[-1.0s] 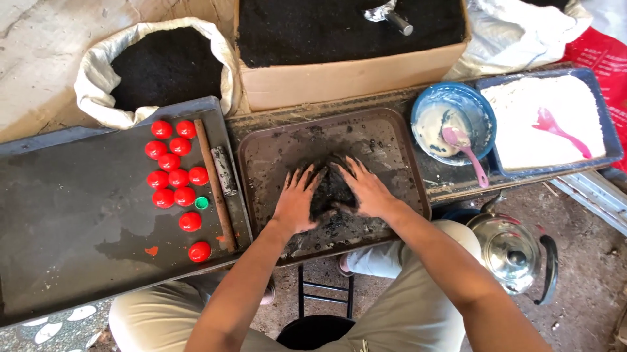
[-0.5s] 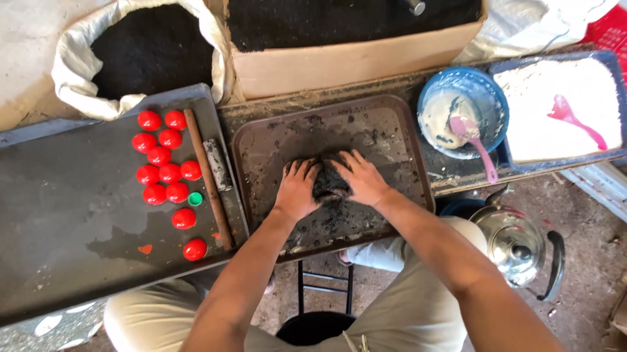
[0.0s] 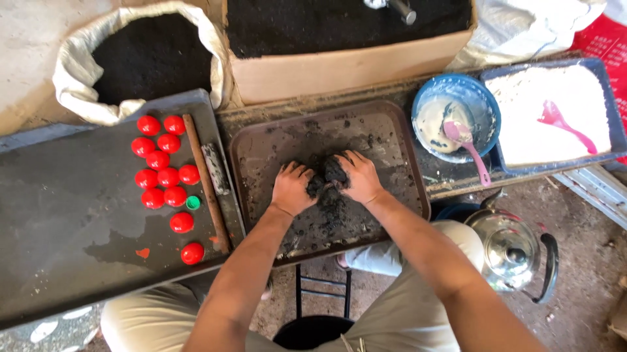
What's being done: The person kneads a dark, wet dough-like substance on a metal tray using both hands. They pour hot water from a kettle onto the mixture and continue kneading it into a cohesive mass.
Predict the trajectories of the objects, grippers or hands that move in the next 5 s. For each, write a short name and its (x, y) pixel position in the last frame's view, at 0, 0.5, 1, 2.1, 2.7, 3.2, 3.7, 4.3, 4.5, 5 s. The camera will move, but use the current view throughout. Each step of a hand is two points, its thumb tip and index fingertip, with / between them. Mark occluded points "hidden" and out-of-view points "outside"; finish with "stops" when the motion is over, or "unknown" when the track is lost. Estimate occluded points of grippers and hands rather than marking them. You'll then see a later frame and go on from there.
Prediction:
left hand: (314, 188)/(313, 173) (318, 173)/(308, 160) (311, 163)/(310, 165) (280, 160)/(283, 157) (303, 149)/(312, 146) (321, 195)/(288, 162) (321, 200)/(307, 156) (324, 197)/(322, 169) (319, 195)/(312, 169) (319, 196)/(305, 161)
right hand: (337, 180)/(333, 158) (342, 171)/(345, 159) (340, 184)/(332, 161) (366, 162)/(365, 156) (328, 184)/(332, 185) (371, 208)/(361, 154) (338, 208)/(336, 156) (333, 206)/(329, 167) (332, 196)/(329, 166) (329, 180)/(340, 143)

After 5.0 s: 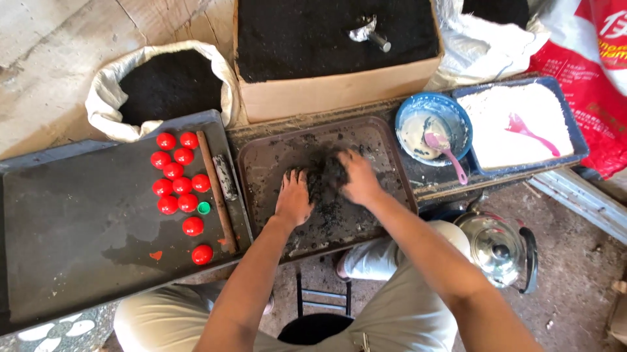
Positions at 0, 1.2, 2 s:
left hand: (318, 202)/(305, 173) (317, 200)/(315, 180) (305, 217)/(297, 175)
right hand: (327, 186)/(335, 154) (336, 196)/(325, 174) (378, 215)/(361, 170)

